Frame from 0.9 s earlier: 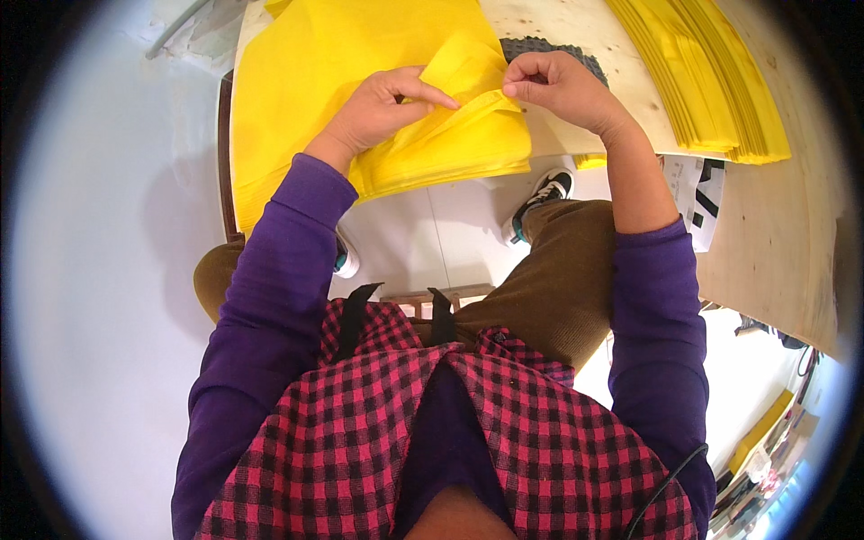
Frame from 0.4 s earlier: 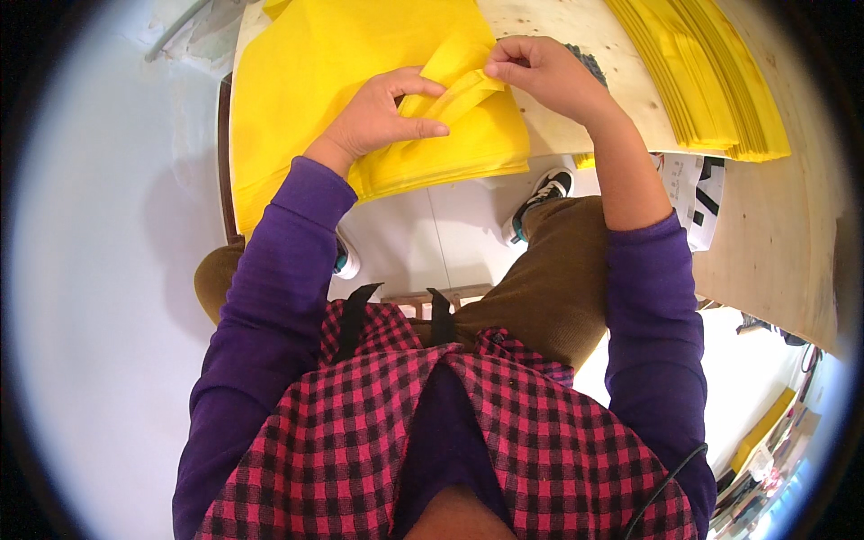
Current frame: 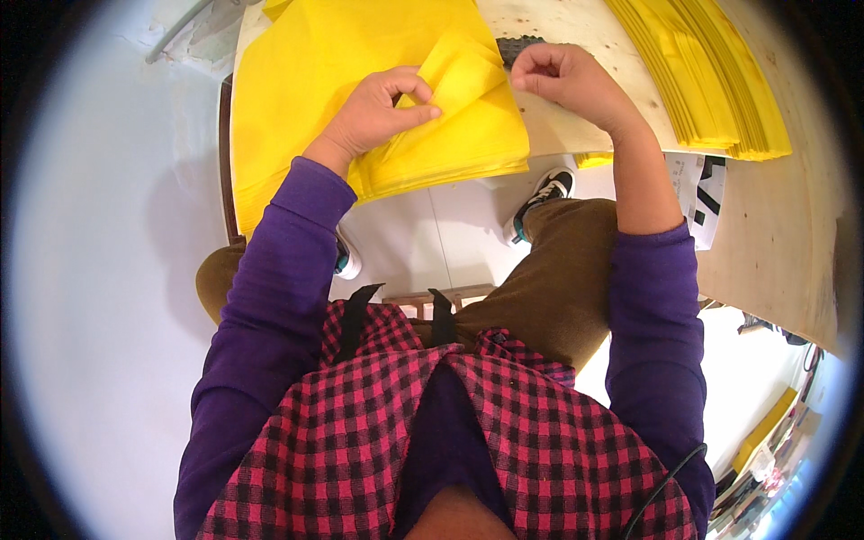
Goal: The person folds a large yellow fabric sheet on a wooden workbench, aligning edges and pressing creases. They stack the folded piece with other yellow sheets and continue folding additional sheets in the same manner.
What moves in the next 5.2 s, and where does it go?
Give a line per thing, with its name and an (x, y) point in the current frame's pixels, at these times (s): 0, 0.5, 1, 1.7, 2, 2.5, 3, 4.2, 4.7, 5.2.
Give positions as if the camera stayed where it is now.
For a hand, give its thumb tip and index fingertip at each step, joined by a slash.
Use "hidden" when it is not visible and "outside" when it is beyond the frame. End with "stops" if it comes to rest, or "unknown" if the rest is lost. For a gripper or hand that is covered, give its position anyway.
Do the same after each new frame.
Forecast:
dark gray textured cloth: (514, 47) (514, 47) (547, 65) (552, 52) stops
right hand: (514, 84)/(517, 82) (515, 126)/(514, 119) (549, 63)/(553, 50) (541, 73)/(539, 67) (512, 123)/(509, 115) (508, 102)/(513, 101) (490, 64)/(494, 62) (509, 101)/(512, 99) (505, 98)/(511, 99) (503, 98)/(504, 101)

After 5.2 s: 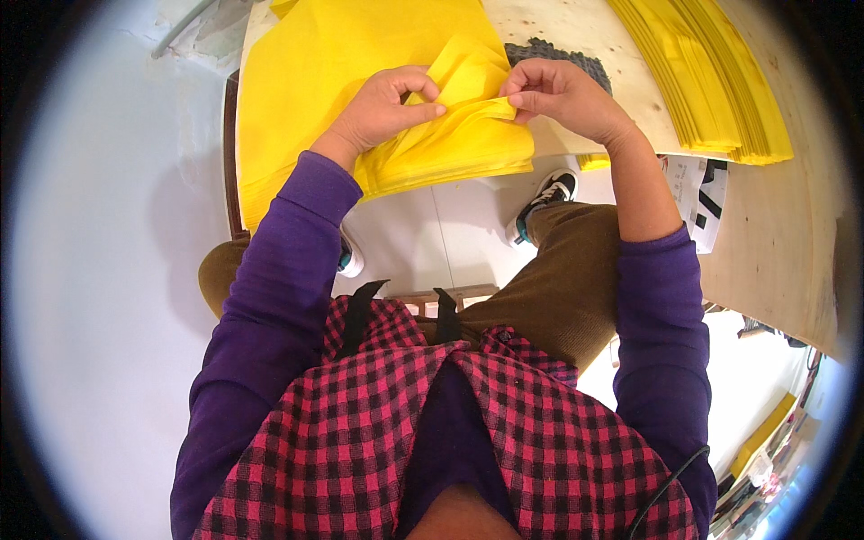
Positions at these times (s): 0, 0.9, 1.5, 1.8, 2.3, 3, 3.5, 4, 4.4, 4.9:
dark gray textured cloth: (558, 53) (558, 53) (558, 53) (558, 53) (558, 53) (558, 53) (558, 53) (547, 67) (553, 72) (553, 72)
left hand: (437, 112)/(431, 107) (439, 110)/(432, 107) (438, 111)/(430, 106) (438, 112)/(430, 107) (440, 108)/(431, 105) (435, 102)/(437, 35) (429, 101)/(454, 93) stops
right hand: (509, 98)/(510, 101) (512, 100)/(514, 104) (512, 99)/(512, 102) (510, 96)/(510, 98) (506, 65)/(498, 71) (530, 83)/(525, 75) (518, 126)/(518, 120) (549, 71)/(555, 63) (551, 67)/(556, 60) (513, 112)/(516, 110)

